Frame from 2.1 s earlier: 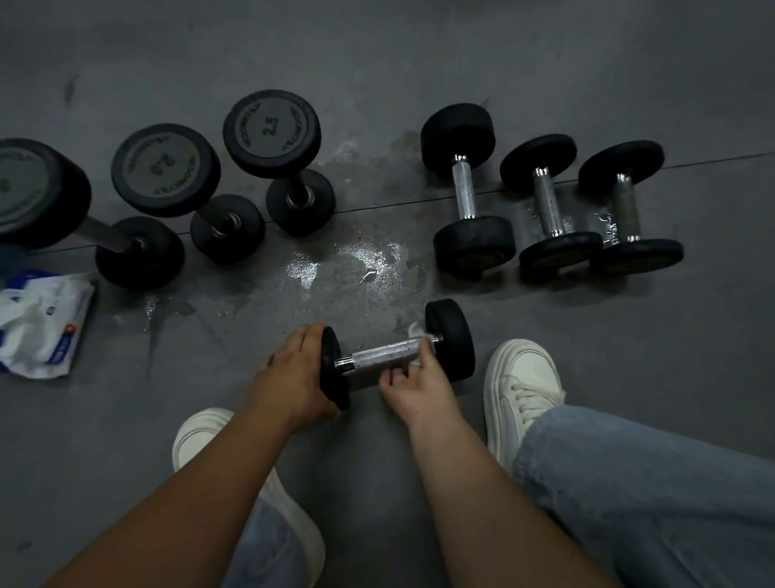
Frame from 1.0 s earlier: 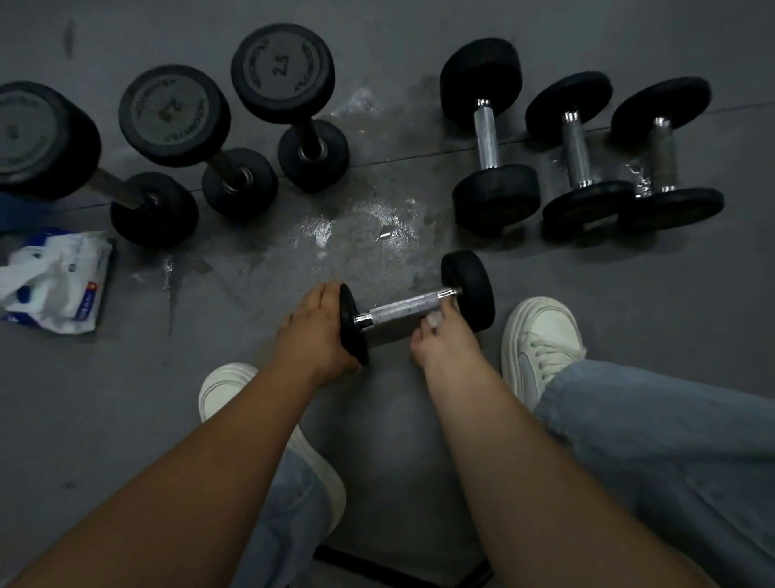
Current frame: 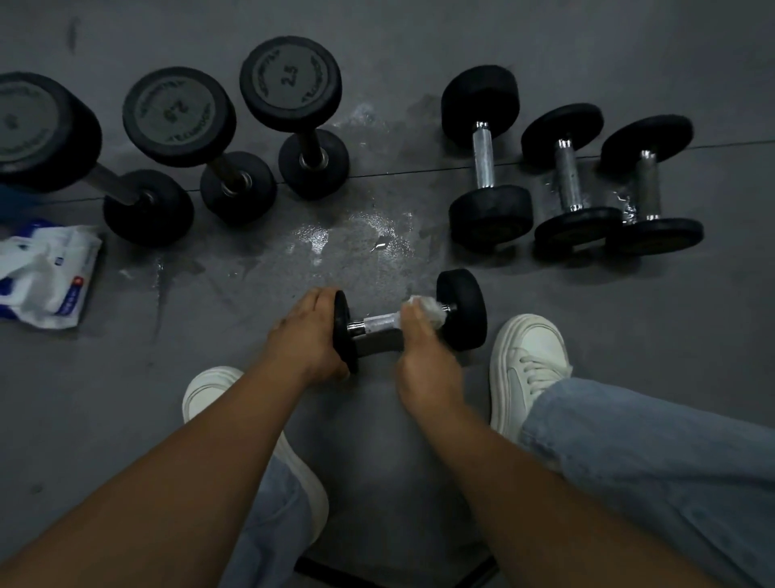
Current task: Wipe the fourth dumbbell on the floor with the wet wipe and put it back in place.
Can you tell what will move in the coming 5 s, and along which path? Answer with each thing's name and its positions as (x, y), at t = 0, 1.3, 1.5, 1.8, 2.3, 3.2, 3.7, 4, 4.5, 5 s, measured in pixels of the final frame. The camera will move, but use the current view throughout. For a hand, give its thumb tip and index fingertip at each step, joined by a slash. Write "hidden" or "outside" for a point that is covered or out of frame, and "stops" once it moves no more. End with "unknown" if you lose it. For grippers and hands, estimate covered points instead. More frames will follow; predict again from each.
crumpled white wet wipe: (426, 310) (434, 326) (426, 326) (425, 320) (434, 298) (429, 292) (412, 309) (439, 301) (412, 290) (412, 304)
right hand: (408, 339)/(396, 300) (428, 323)/(419, 312) (421, 321)/(412, 310) (417, 327)/(414, 311) (432, 286)/(412, 298) (433, 276)/(423, 293) (418, 307)/(408, 311) (418, 325)/(417, 294) (426, 303)/(427, 271) (434, 305)/(435, 298)

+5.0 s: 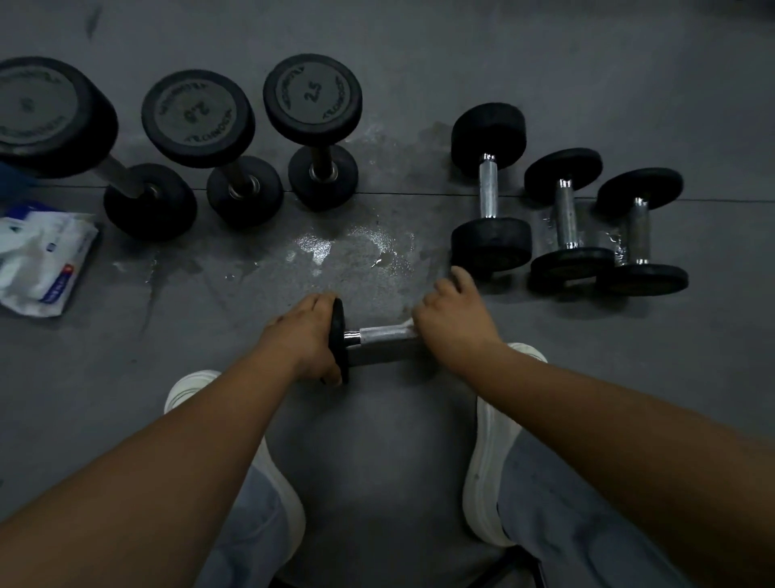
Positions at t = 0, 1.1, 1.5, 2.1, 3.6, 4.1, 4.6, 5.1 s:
crumpled white wet wipe: (409, 324) (419, 346) (411, 340) (424, 355) (431, 320) (399, 325) (369, 330) (388, 307)
right hand: (431, 327)/(432, 320) (409, 359)/(416, 333) (413, 334)/(409, 324) (425, 361)/(424, 345) (412, 358)/(415, 313) (415, 331)/(410, 330) (378, 333)/(375, 340) (372, 344)/(371, 344)

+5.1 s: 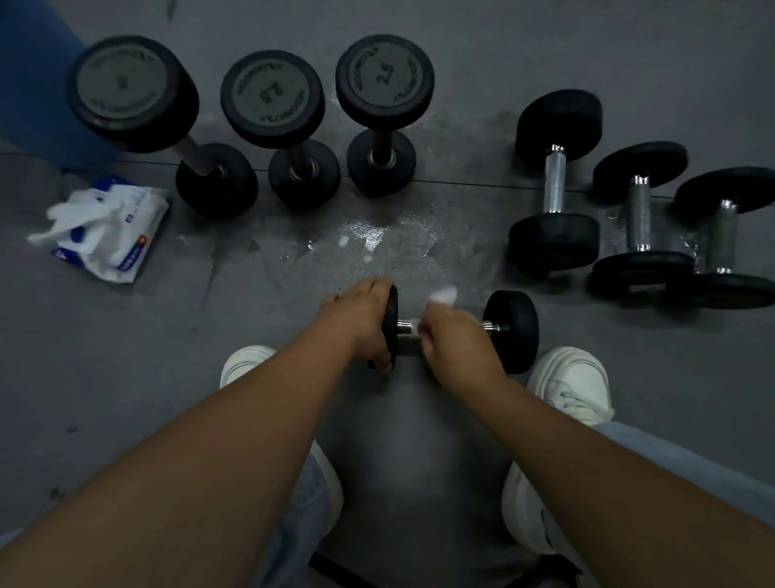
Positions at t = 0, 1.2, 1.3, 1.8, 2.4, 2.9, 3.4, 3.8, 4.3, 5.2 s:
black dumbbell with chrome handle: (455, 327) (455, 324) (453, 324) (455, 322) (455, 311) (455, 311) (457, 305) stops
crumpled white wet wipe: (442, 298) (415, 333) (400, 344) (430, 327) (402, 326) (406, 334) (404, 314) (415, 340) (439, 256) hidden
left hand: (386, 370)/(387, 282) (383, 341)/(391, 274) (383, 338)/(390, 273) (388, 361)/(394, 265) (385, 336)/(393, 266) (392, 341)/(393, 266) (396, 328)/(393, 262) (389, 342)/(393, 263) (386, 341)/(392, 258) (387, 340)/(394, 256)
right hand: (424, 334)/(422, 334) (428, 335)/(430, 305) (410, 343)/(408, 313) (437, 332)/(437, 324) (412, 326)/(412, 315) (409, 340)/(405, 309) (411, 315)/(419, 283) (429, 339)/(432, 301) (449, 268)/(436, 259) (449, 312)/(437, 306)

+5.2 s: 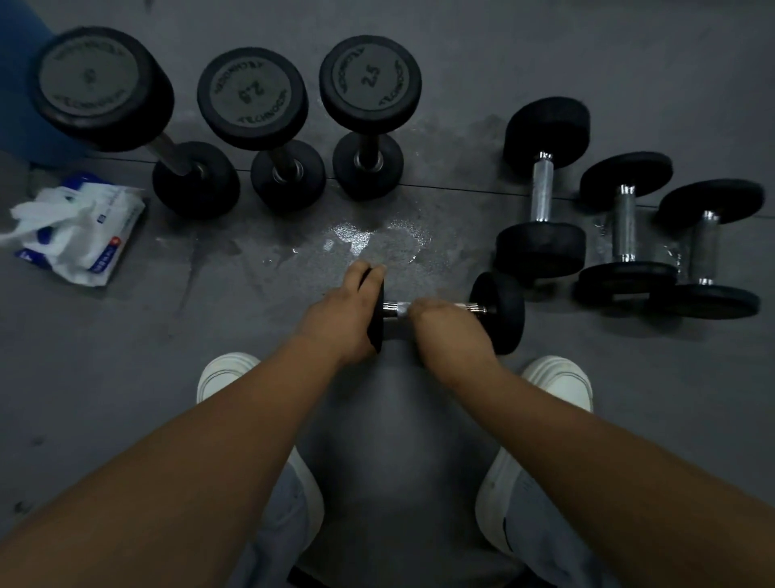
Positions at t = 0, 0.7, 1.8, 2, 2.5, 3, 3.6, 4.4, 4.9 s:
crumpled white wet wipe: hidden hidden (399, 314) (410, 316) (412, 343) (416, 332) (418, 304) (408, 314) (402, 320)
left hand: (371, 349)/(379, 263) (369, 351)/(376, 266) (371, 341)/(385, 271) (370, 341)/(384, 269) (367, 342)/(385, 270) (369, 344)/(386, 270) (373, 353)/(385, 257) (381, 351)/(391, 277) (378, 360)/(390, 277)
right hand: (434, 321)/(422, 314) (445, 308)/(434, 298) (415, 311)/(407, 309) (424, 315)/(418, 308) (421, 337)/(420, 337) (423, 329)/(416, 327) (421, 304)/(430, 304) (399, 340)/(388, 324) (408, 323)/(398, 310)

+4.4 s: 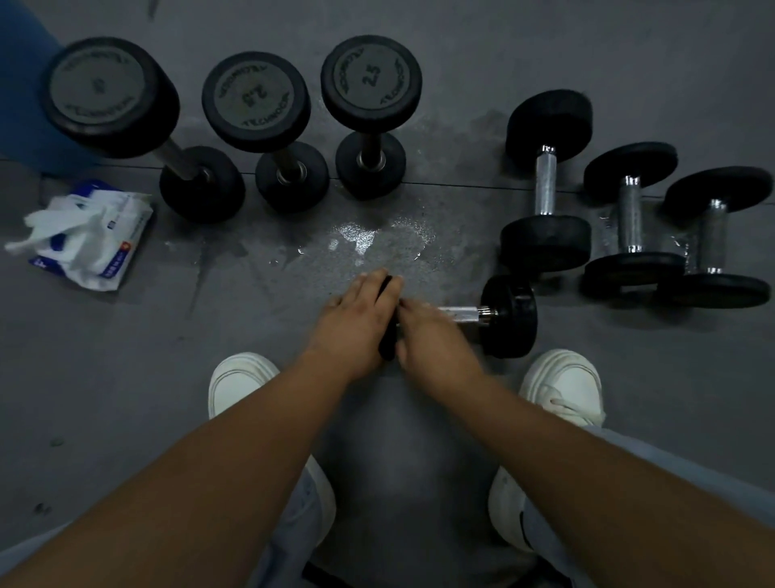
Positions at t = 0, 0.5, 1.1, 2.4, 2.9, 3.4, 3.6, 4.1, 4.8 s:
crumpled white wet wipe: (414, 310) (409, 317) hidden (431, 301) (446, 293) (431, 304) (429, 307) (424, 316) (417, 329)
left hand: (388, 348)/(397, 273) (386, 356)/(395, 273) (388, 341)/(403, 272) (386, 354)/(393, 273) (399, 363)/(391, 283) (402, 364)/(391, 274) stops
right hand: (406, 337)/(395, 320) (414, 319)/(405, 307) (424, 311)/(419, 302) (442, 308)/(438, 301) (451, 298)/(449, 295) (436, 304)/(439, 293) (424, 309)/(424, 302) (422, 315)/(416, 311) (428, 330)/(418, 322)

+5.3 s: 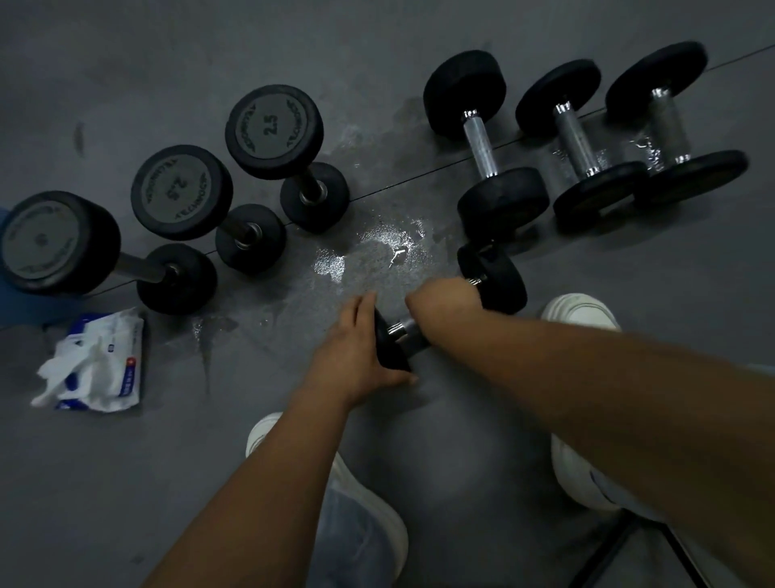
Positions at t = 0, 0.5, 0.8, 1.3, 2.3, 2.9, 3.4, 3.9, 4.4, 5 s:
black dumbbell with chrome handle: (443, 307) (444, 298) (444, 298) (444, 297) (446, 302) (438, 292) (438, 289) (436, 287) (432, 283) (432, 282)
crumpled white wet wipe: (413, 310) (415, 288) (417, 286) (421, 282) (421, 289) (419, 276) (418, 278) (409, 281) (406, 273) (408, 279)
left hand: (413, 380)/(371, 291) (412, 366)/(371, 285) (407, 370)/(371, 281) (405, 369)/(371, 283) (412, 377)/(374, 280) (394, 345)/(364, 282) (403, 354)/(366, 269) (397, 346)/(361, 257) (387, 326)/(357, 257) (384, 321)/(361, 256)
right hand: (426, 304)/(418, 298) (421, 320)/(409, 300) (419, 314)/(406, 309) (442, 334)/(420, 282) (438, 318)/(419, 301) (448, 326)/(421, 273) (445, 331)/(419, 274) (431, 330)/(407, 274) (431, 330)/(405, 270) (422, 335)/(396, 276)

